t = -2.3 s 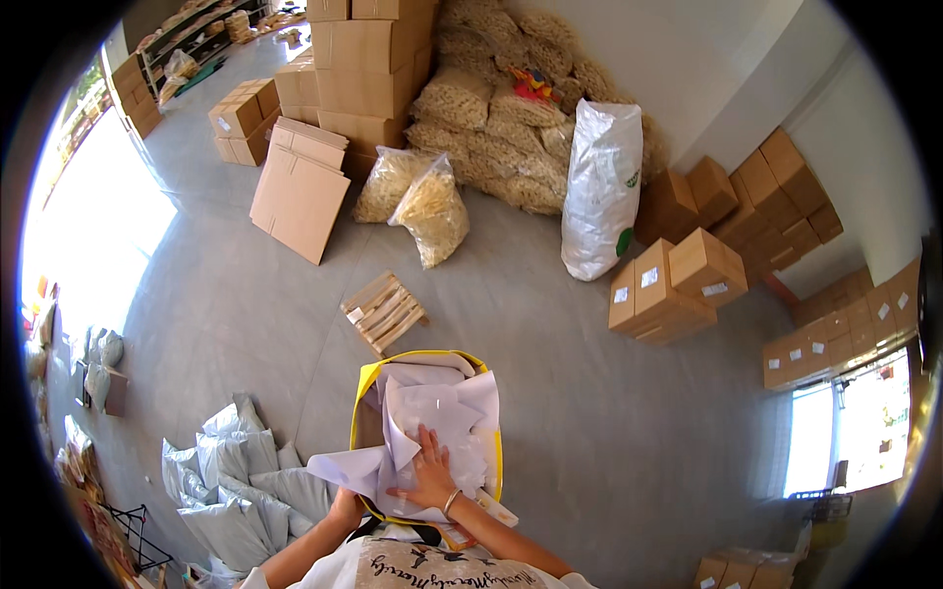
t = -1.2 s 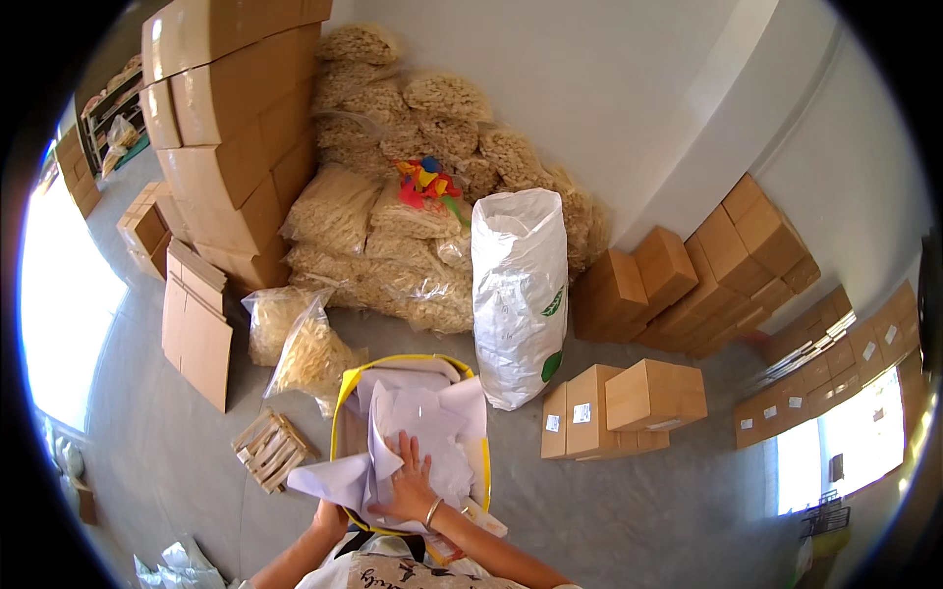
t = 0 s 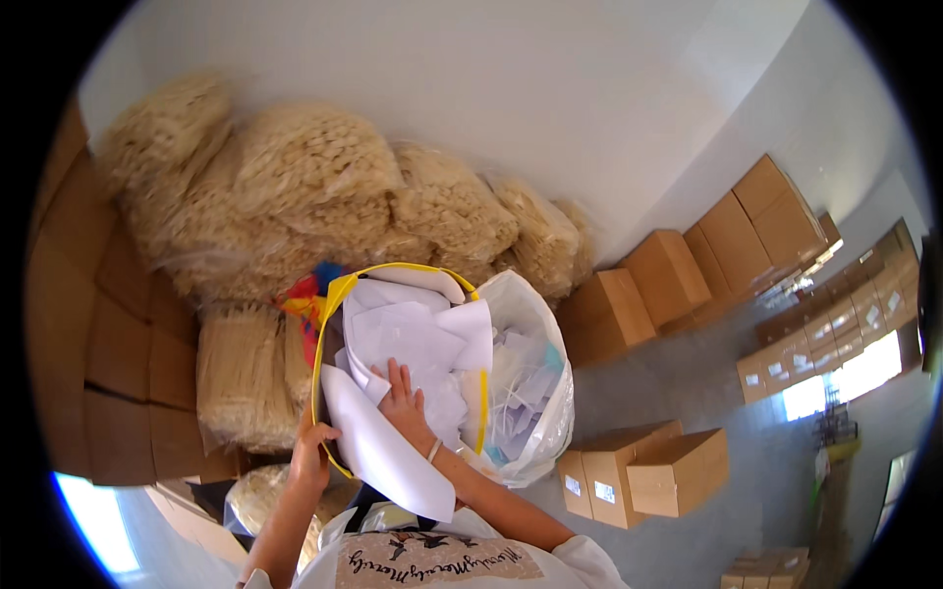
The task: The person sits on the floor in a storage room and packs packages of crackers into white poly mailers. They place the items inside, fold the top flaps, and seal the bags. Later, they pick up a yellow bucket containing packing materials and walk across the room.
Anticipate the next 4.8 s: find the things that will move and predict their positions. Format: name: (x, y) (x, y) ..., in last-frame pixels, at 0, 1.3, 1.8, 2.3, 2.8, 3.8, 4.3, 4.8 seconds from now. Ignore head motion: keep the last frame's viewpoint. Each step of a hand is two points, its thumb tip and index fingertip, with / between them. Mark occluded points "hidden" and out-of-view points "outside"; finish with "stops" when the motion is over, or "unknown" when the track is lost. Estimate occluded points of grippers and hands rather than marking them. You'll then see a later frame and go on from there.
yellow bucket: (398, 375) (402, 348) (403, 356) (402, 359) (395, 363) (402, 376) (390, 377) (388, 374)
bunch of white paper sheets: (408, 361) (425, 330) (422, 346) (435, 340) (456, 350) (433, 334) (418, 324) (499, 363)
orange tape dispenser: hidden hidden (358, 387) (362, 388) (379, 386) (387, 396) stops
stack of orange printed packaging bags: hidden hidden (437, 445) (429, 454) (430, 453) (424, 453) stops
left hand: (332, 435)/(326, 389) (362, 386)/(339, 341) (358, 391)/(336, 352) (365, 398)/(341, 357) (358, 408)/(335, 365) (350, 430)/(336, 373) (338, 423)/(326, 377) (330, 423)/(323, 381)
right hand: (378, 410)/(377, 377) (364, 405)/(402, 331) (468, 368)/(459, 350) (391, 393)/(433, 336) (424, 395)/(448, 353) (421, 364)/(422, 304) (435, 353)/(442, 340) (523, 395)/(544, 371)

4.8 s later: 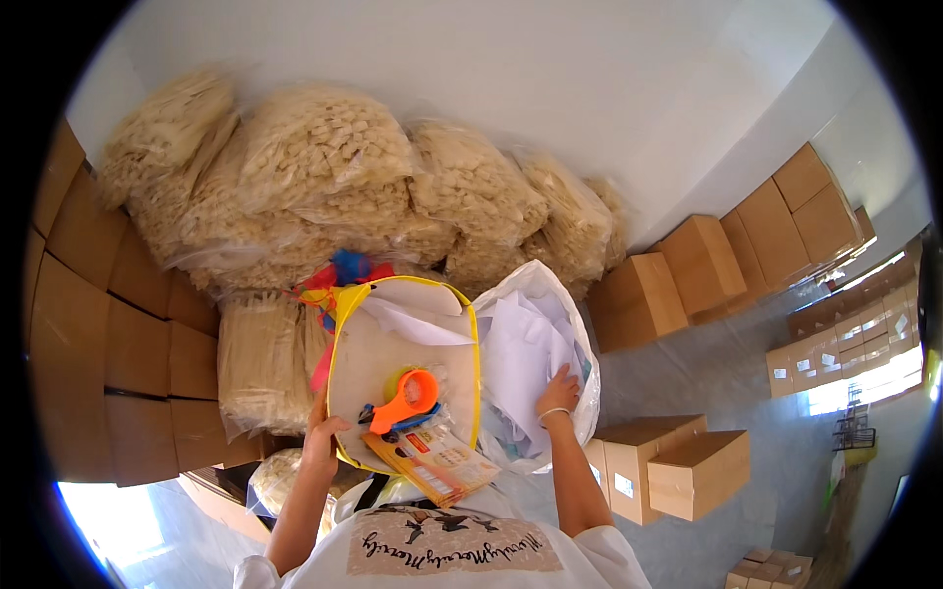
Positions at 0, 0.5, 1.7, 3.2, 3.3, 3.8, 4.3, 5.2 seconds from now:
yellow bucket: (404, 375) (404, 381) (393, 385) (366, 384) (359, 382) (359, 387) stops
orange tape dispenser: (405, 401) (406, 404) (398, 409) (374, 410) (368, 406) (367, 410) (369, 412) (375, 413)
stack of orange printed packaging bags: (433, 459) (433, 464) (431, 469) (412, 466) (407, 462) (407, 463) stops
small white paper scrap: hidden hidden hidden (577, 376) (589, 378) (547, 373) (547, 381) hidden
left hand: (343, 427)/(337, 383) (346, 439)/(334, 387) (335, 446)/(327, 398) (314, 447)/(304, 403) (308, 446)/(298, 402) (309, 449)/(299, 406) (311, 450)/(302, 407) (315, 452)/(304, 410)
right hand: (546, 390)/(570, 365) (458, 356)/(456, 338) (568, 371)/(554, 377) (589, 369)/(587, 368) (604, 366)/(598, 365) (555, 360)/(543, 363) (572, 375)/(574, 351) (457, 431)/(449, 415)

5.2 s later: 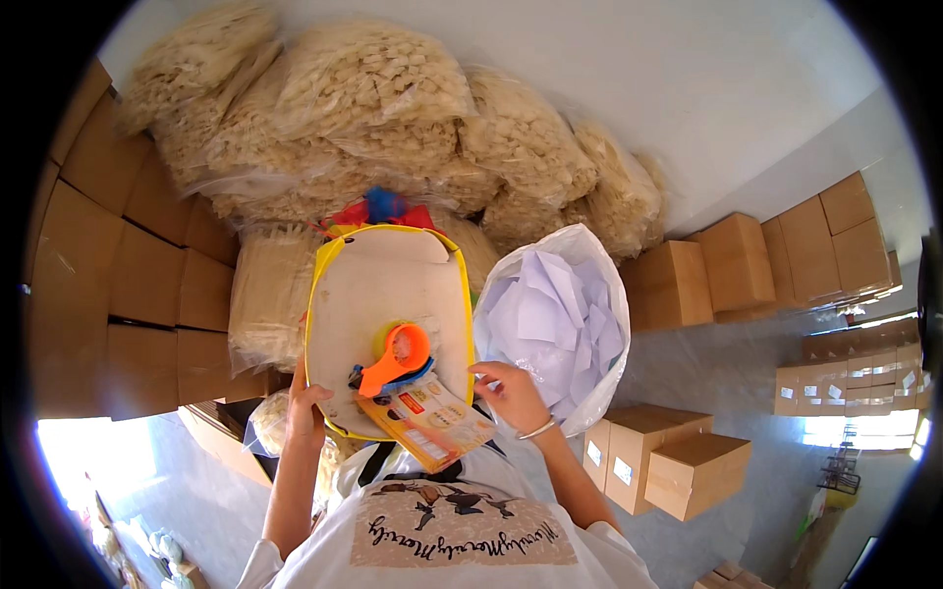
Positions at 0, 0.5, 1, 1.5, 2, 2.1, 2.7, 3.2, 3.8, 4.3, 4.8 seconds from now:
yellow bucket: (387, 333) (407, 337) (405, 342) (406, 340) (419, 341) (422, 345) (451, 344) (417, 343) (374, 316) (361, 304) (334, 317)
orange tape dispenser: (395, 359) (411, 367) (411, 371) (411, 369) (429, 364) (425, 367) (449, 374) (418, 369) (385, 341) (378, 327) (352, 337)
stack of orange printed packaging bags: (429, 421) (432, 432) (446, 434) (442, 431) (425, 443) (426, 444) (478, 420) (451, 424) (427, 405) (430, 372) (436, 366)
left hand: (326, 395)/(319, 348) (340, 406)/(334, 355) (343, 410)/(336, 359) (347, 388)/(335, 356) (359, 383)/(351, 354) (368, 385)/(352, 353) (407, 398)/(385, 352) (362, 396)/(357, 349) (313, 382)/(314, 344) (317, 372)/(314, 342) (305, 386)/(295, 353)
right hand: (480, 389)/(474, 372) (446, 384)/(448, 354) (499, 385)/(498, 387) (490, 381)/(487, 371) (394, 404)/(393, 400) (402, 411)/(401, 406) (411, 454)/(416, 451) (593, 344)/(592, 338) (552, 366)/(556, 353) (469, 375)/(466, 382) (489, 363)/(486, 374)

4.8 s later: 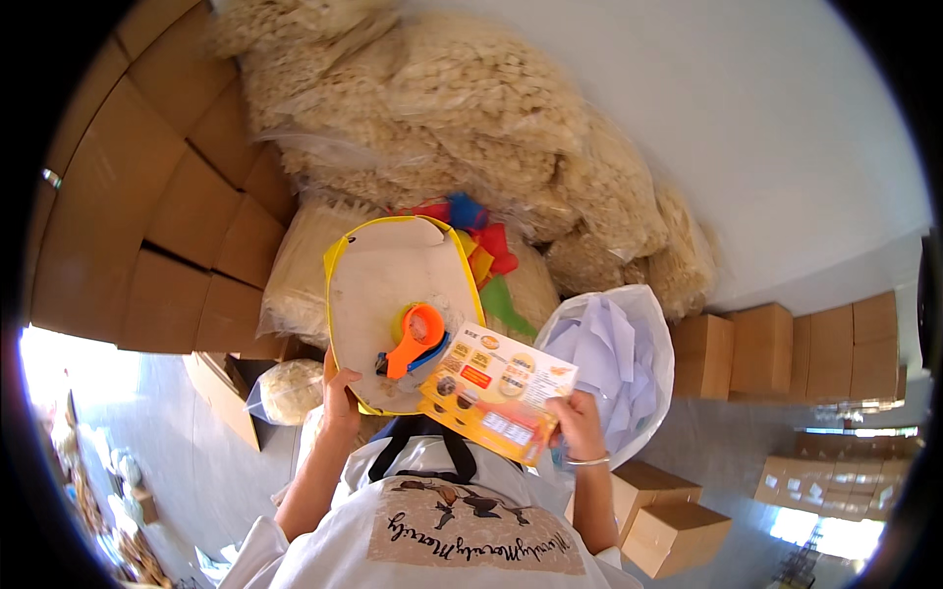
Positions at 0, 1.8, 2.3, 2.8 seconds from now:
yellow bucket: (401, 314) outside outside outside
orange tape dispenser: (414, 339) outside outside outside
stack of orange printed packaging bags: (497, 390) outside outside outside
left hand: (354, 376)/(348, 338) outside outside outside
right hand: (548, 400)/(541, 409) (523, 440)/(522, 440) (351, 488)/(349, 486) (341, 485)/(341, 484)

